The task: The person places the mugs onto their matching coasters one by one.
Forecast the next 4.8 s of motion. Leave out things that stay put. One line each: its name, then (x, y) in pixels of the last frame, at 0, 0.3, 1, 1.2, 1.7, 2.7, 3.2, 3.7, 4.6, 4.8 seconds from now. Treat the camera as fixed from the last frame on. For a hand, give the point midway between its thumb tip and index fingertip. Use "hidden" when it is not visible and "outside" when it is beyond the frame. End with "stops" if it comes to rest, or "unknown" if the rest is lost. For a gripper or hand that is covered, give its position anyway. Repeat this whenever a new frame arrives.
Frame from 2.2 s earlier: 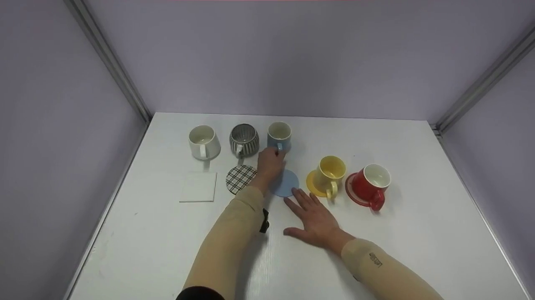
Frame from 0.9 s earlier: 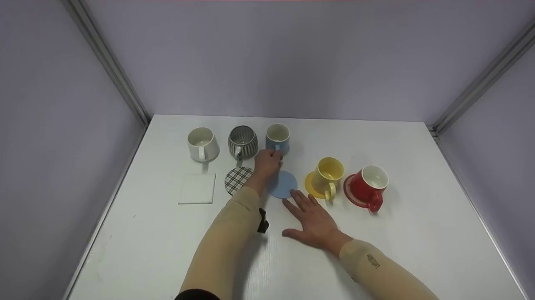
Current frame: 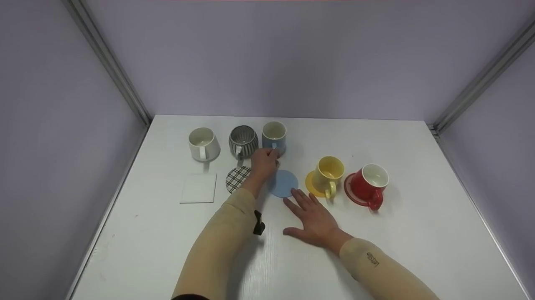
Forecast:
blue mug: (274, 139) (273, 139) (271, 144) (272, 146) (271, 149) (276, 157) (277, 161) (279, 165) (280, 171) (281, 171)
left hand: (277, 155) (276, 155) (273, 161) (274, 162) (274, 166) (277, 175) (278, 180) (280, 185) (280, 189) (280, 190)

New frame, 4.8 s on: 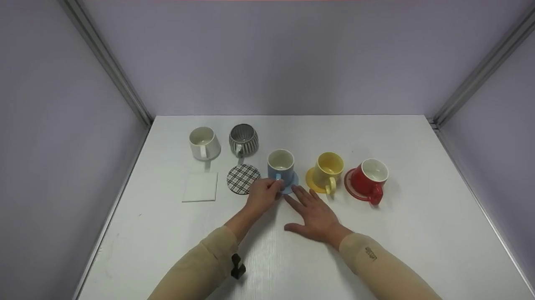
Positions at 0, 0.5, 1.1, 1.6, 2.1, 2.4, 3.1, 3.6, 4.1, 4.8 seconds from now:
left hand: (280, 186) (281, 189) (281, 190) (281, 190) (281, 190) (281, 191) (280, 191) (259, 175) (235, 163) (228, 151)

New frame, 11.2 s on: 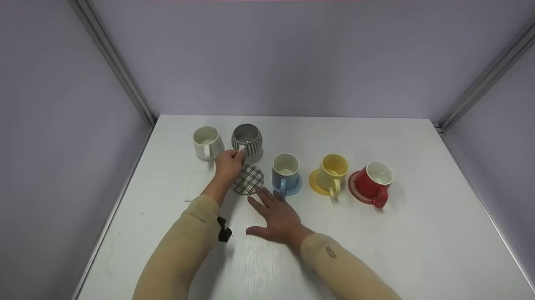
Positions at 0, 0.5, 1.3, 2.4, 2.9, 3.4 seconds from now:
black and white striped mug: hidden (248, 143) (246, 148) (243, 155) (244, 160) (241, 165)

